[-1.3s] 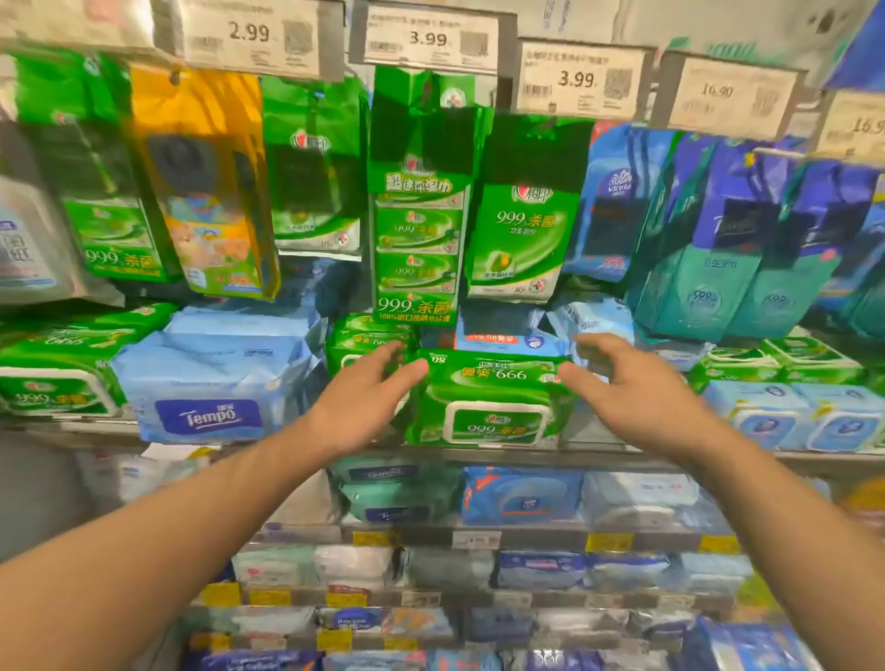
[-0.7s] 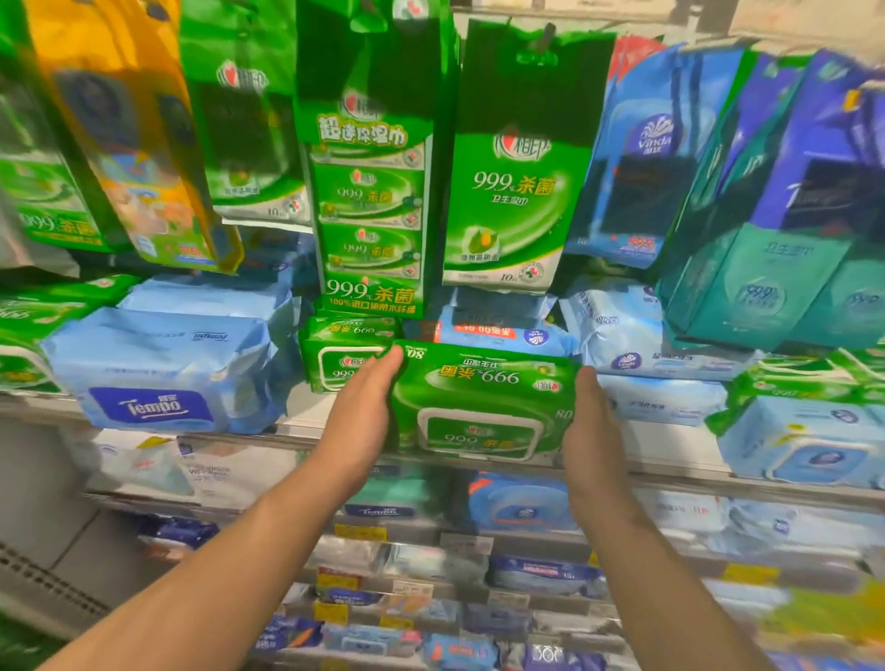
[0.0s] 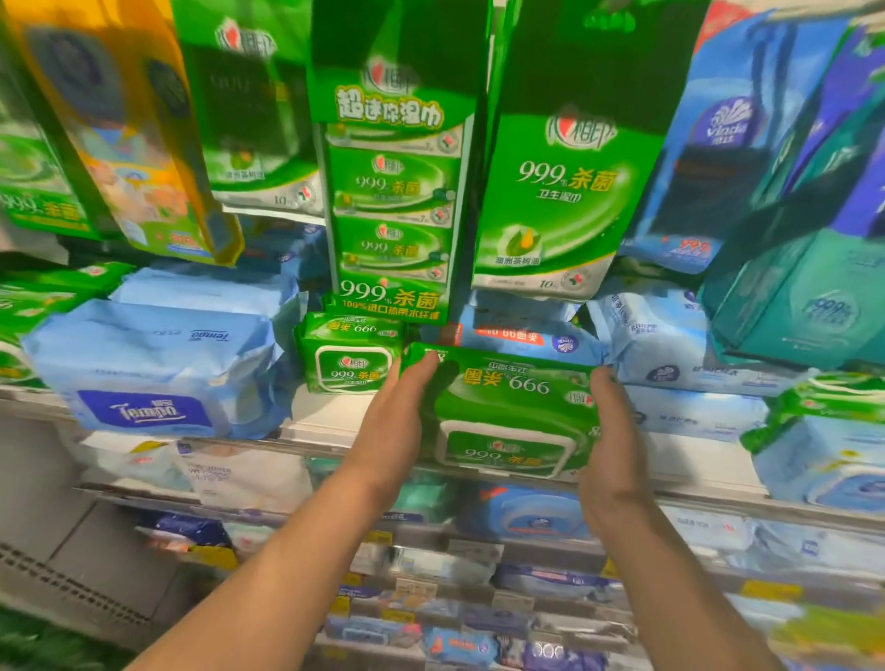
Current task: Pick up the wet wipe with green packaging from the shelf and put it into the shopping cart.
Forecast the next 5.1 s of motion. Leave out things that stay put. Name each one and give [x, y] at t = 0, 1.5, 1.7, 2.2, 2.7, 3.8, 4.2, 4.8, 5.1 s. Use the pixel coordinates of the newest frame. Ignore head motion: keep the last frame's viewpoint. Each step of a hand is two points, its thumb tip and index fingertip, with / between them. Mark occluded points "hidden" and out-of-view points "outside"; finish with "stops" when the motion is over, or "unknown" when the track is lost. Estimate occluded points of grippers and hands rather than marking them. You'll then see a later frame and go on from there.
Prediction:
green wet wipe pack bunched with a blue pack: [509, 404] outside outside hidden hidden outside outside outside outside
right hand: [589, 377]/[568, 367] outside outside unknown

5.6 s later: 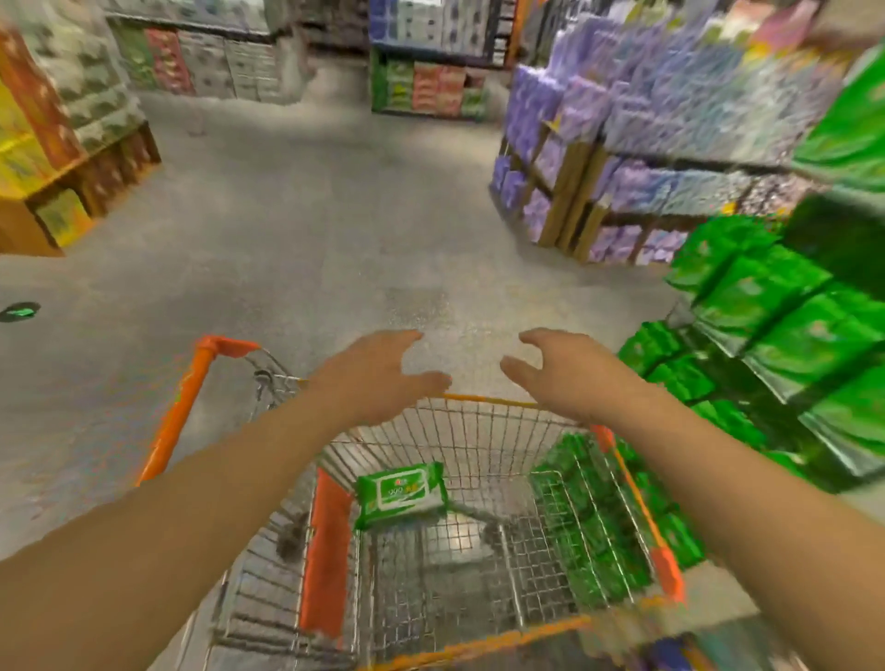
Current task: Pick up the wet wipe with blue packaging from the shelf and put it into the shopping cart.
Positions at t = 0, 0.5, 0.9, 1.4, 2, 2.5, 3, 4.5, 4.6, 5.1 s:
left hand: [448, 375]/[420, 328] outside/[818, 404] unknown
right hand: [496, 358]/[517, 332] outside unknown

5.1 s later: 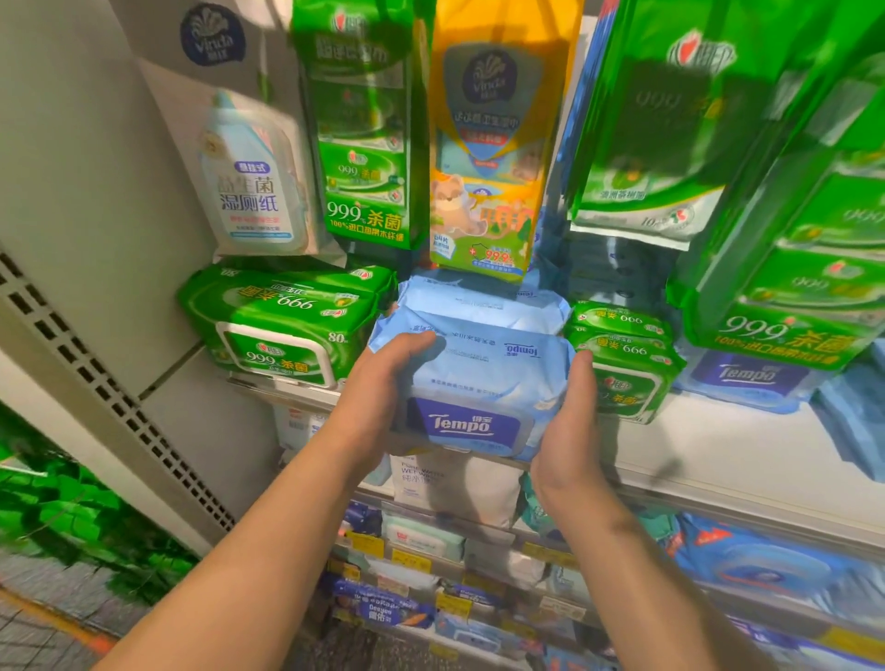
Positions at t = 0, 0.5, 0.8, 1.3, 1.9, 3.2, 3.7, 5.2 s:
pair of blue Tempo wet wipe packs: [474, 371] [480, 385] [475, 450] outside hidden hidden outside outside
left hand: [437, 335]/[452, 333] [440, 355]/[449, 352] [424, 422]/[442, 397] outside/[431, 575] unknown
right hand: [574, 355]/[518, 340] [589, 351]/[516, 350] [618, 410]/[524, 386] [785, 661]/[606, 538] unknown

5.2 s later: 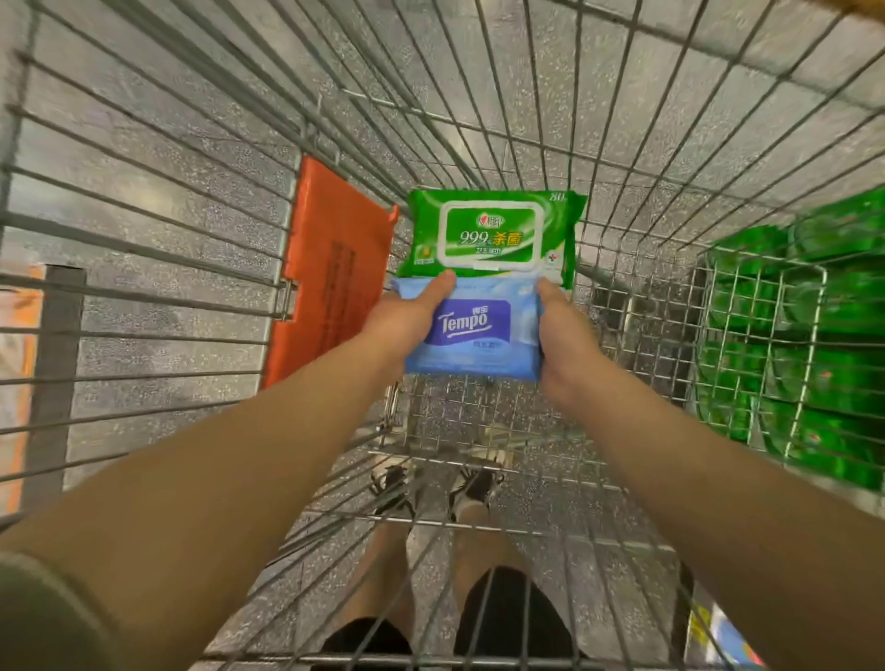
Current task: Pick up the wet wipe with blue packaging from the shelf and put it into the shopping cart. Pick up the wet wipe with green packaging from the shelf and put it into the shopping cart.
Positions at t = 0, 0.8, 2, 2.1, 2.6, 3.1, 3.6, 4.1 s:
pair of blue Tempo wet wipe packs: [470, 325] [487, 384] hidden hidden hidden hidden hidden hidden
left hand: [450, 269]/[423, 298] [580, 77]/outside unknown
right hand: [534, 281]/[506, 295] outside unknown

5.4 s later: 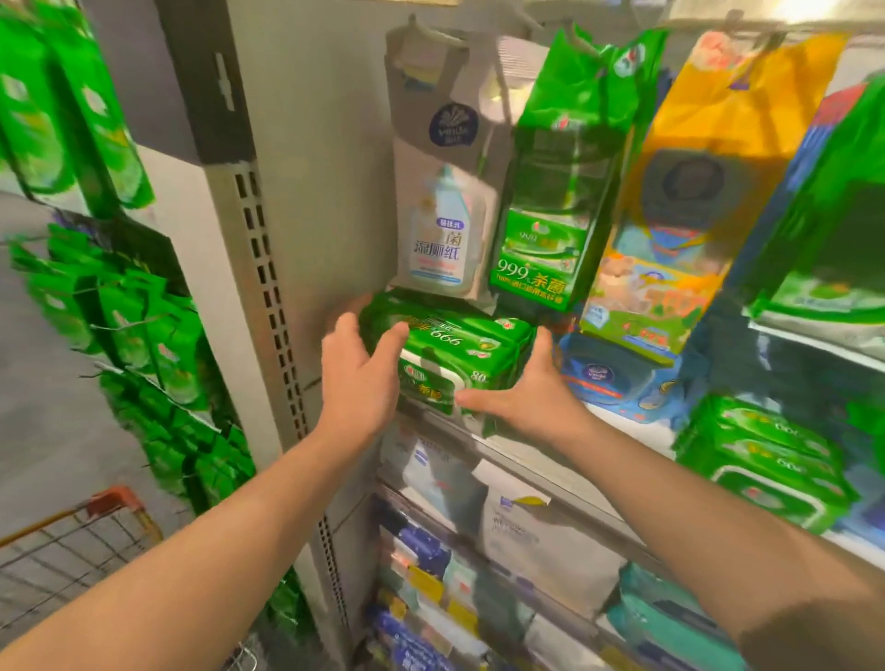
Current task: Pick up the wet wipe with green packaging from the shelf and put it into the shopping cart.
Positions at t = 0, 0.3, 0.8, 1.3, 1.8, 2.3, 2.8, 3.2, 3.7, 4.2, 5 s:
pair of green wet wipe packs: [445, 353] [442, 351] [500, 383] [526, 391] [595, 495] hidden hidden hidden outside outside [32, 665]
left hand: [402, 320]/[383, 321] [384, 322]/[365, 335] [439, 366]/[409, 310] [485, 410]/[507, 374] [531, 552]/[531, 428] unknown
right hand: [453, 397]/[529, 326] [439, 400]/[511, 313] [507, 442]/[566, 368] [532, 467]/[587, 385] [606, 641]/[691, 475] unknown

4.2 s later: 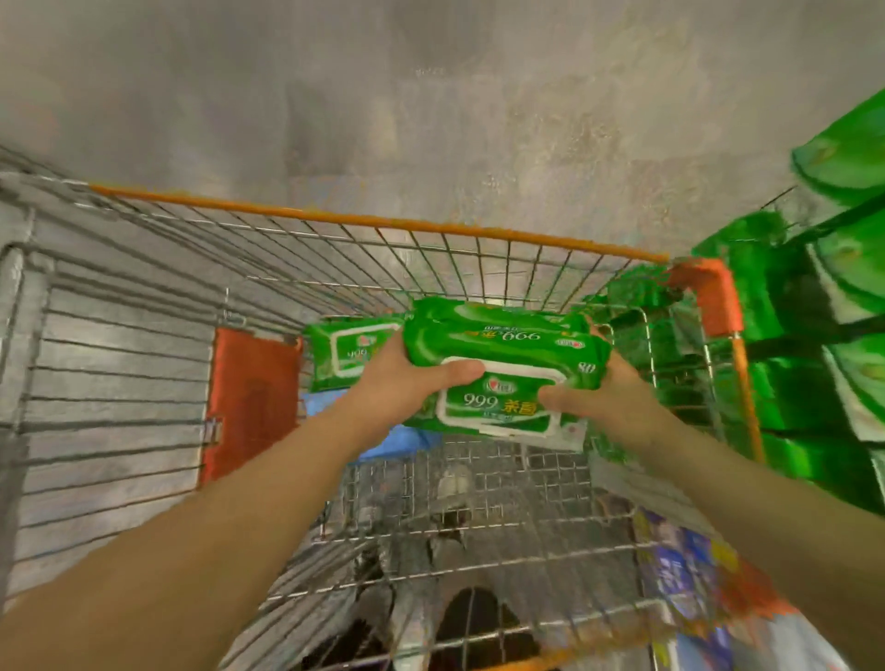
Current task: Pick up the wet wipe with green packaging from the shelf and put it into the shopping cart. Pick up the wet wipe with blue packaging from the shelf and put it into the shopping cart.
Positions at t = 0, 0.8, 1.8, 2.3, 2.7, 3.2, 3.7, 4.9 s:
pair of green wet wipe packs: [505, 371] [496, 343] [493, 352] [493, 352] [493, 352] hidden hidden hidden
left hand: [485, 369]/[455, 340] [482, 314]/[454, 331] [504, 275]/[431, 207] unknown
right hand: [540, 399]/[550, 346] [502, 319]/[529, 335] [584, 304]/[618, 268] unknown

